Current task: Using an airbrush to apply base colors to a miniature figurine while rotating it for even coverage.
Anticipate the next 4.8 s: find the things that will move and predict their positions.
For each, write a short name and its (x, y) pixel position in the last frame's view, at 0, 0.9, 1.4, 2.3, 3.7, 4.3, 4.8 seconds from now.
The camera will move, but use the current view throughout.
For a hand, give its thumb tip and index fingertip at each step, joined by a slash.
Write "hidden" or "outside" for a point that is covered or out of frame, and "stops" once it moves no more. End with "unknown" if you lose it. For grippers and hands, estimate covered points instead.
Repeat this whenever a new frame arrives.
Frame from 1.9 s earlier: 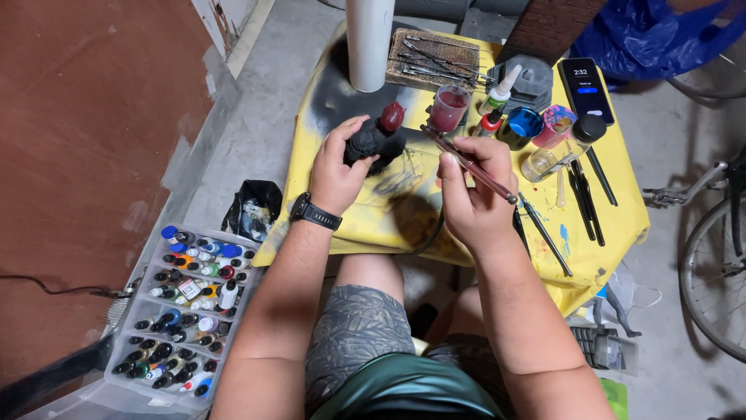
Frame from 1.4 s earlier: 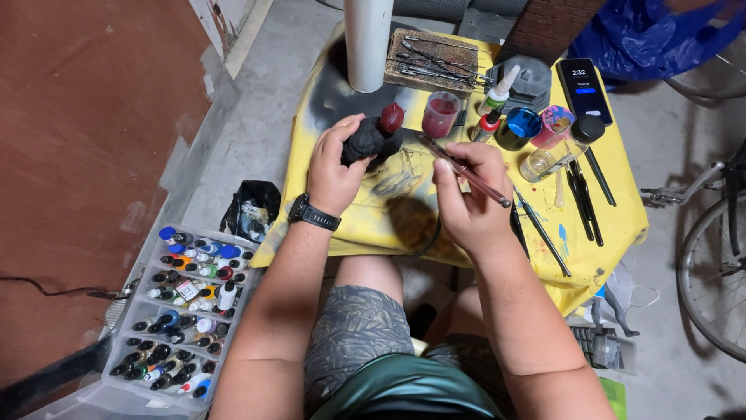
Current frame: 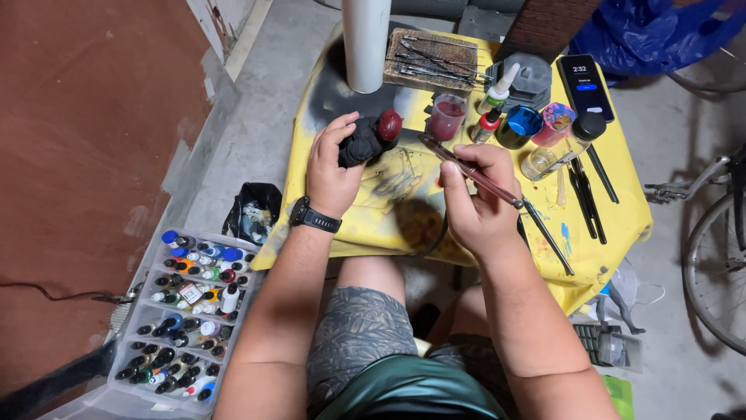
red-handled airbrush with paint cup: (462, 166) (467, 163) (456, 163) (461, 157) (462, 156) (448, 158) (453, 154)
left hand: (367, 147)/(354, 129) (361, 145)/(353, 130) (361, 144)/(353, 130) (349, 141)/(363, 132) (373, 159)/(351, 128) (374, 161)/(353, 128) (363, 161)/(349, 132)
right hand: (452, 162)/(462, 150) (455, 159)/(465, 147) (441, 155)/(452, 143) (450, 149)/(456, 136) (449, 146)/(456, 129) (436, 151)/(444, 138) (442, 146)/(447, 127)

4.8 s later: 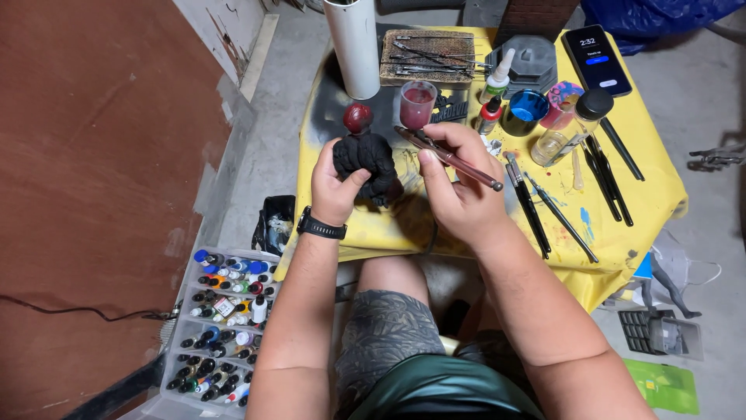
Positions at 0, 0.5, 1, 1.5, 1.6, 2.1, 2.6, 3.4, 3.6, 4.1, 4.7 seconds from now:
red-handled airbrush with paint cup: (441, 153) (430, 153) (423, 161) (421, 162) (420, 164) (431, 153) (440, 170) (474, 199) stops
left hand: (364, 167)/(347, 140) (366, 167)/(352, 140) (367, 168)/(354, 141) (367, 168)/(354, 141) (367, 168)/(354, 142) (370, 168)/(356, 142) (364, 164)/(349, 136) (360, 165)/(340, 125) (364, 163)/(343, 123) (362, 169)/(345, 125) (340, 168)/(334, 129)
right hand: (429, 145)/(431, 126) (421, 145)/(427, 132) (412, 156)/(417, 145) (411, 157)/(416, 145) (410, 159)/(415, 148) (423, 147)/(428, 133) (428, 163)/(432, 142) (465, 197)/(471, 183) stops

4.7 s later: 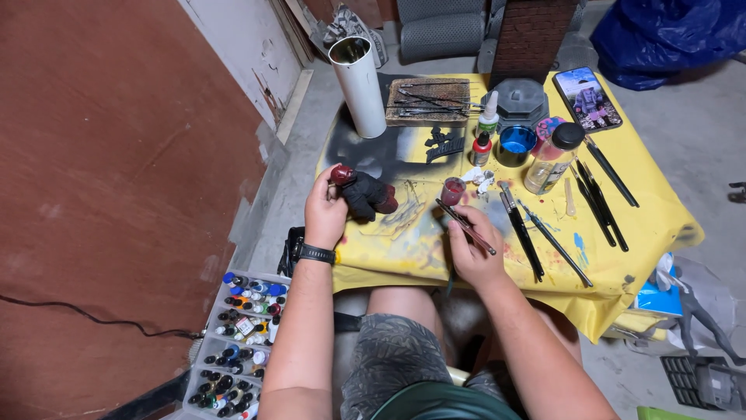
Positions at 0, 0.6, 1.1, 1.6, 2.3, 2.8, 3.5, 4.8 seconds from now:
black and red bust figurine: (365, 194) (369, 190) (372, 185) (400, 140) (446, 70) (453, 67) (403, 105) (377, 161)
left hand: (345, 198)/(339, 165) (364, 202)/(337, 173) (361, 191)/(347, 170) (384, 141)/(377, 115) (428, 75)/(426, 44) (436, 68)/(437, 41) (376, 110)/(373, 82) (356, 159)/(352, 137)

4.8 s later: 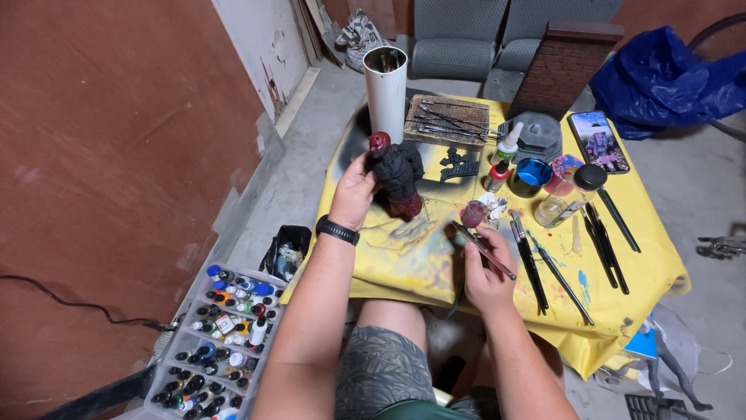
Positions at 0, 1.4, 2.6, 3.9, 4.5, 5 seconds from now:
black and red bust figurine: (397, 173) (385, 189) (382, 191) (394, 175) (400, 183) (401, 185)
red-handled airbrush with paint cup: (479, 244) (479, 244) (479, 245) (481, 234) (472, 200) (464, 194)
left hand: (377, 168)/(376, 145) (372, 173)/(381, 161) (377, 177)/(384, 161) (373, 170)/(375, 151) (379, 176)/(384, 155) (382, 179)/(388, 157)
right hand: (472, 241)/(480, 227) (472, 241)/(479, 226) (474, 240)/(481, 227) (473, 230)/(478, 217) (459, 194)/(464, 180) (456, 189)/(459, 175)

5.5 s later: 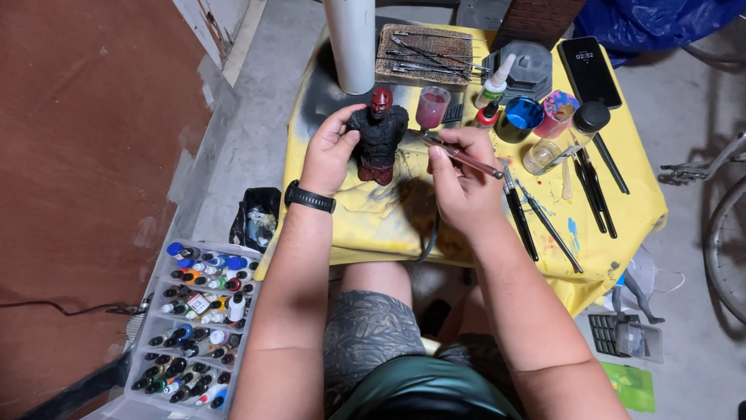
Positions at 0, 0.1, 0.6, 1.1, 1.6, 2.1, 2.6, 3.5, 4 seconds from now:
red-handled airbrush with paint cup: (450, 150) (448, 151) (455, 148) (443, 161) (452, 154) (455, 153) (451, 155) (443, 170) (442, 169)
right hand: (438, 146)/(444, 135) (437, 147)/(443, 136) (445, 144)/(451, 133) (436, 157)/(441, 147) (442, 153)/(448, 143) (447, 151)/(453, 140) (440, 152)/(447, 141) (436, 166)/(443, 157) (435, 165)/(442, 154)

